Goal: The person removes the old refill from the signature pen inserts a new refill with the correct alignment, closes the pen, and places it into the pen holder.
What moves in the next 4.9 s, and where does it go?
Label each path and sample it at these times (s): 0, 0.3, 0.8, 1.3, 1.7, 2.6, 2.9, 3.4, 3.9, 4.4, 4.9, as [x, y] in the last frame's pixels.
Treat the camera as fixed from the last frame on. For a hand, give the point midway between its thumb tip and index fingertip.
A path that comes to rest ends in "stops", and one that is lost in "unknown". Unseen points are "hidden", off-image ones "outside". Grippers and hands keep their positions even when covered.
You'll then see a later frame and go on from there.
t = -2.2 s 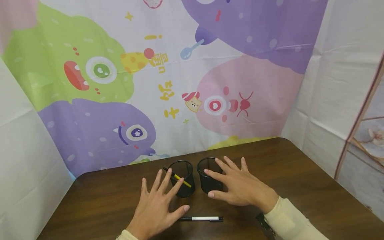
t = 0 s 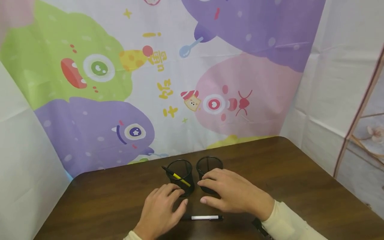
left hand: [184, 194] [184, 196] [184, 197] [183, 198] [182, 197] [178, 197] stops
right hand: [198, 189] [197, 191] [197, 194] [197, 196] [197, 197] [200, 202] [200, 204] [202, 206] [203, 211] stops

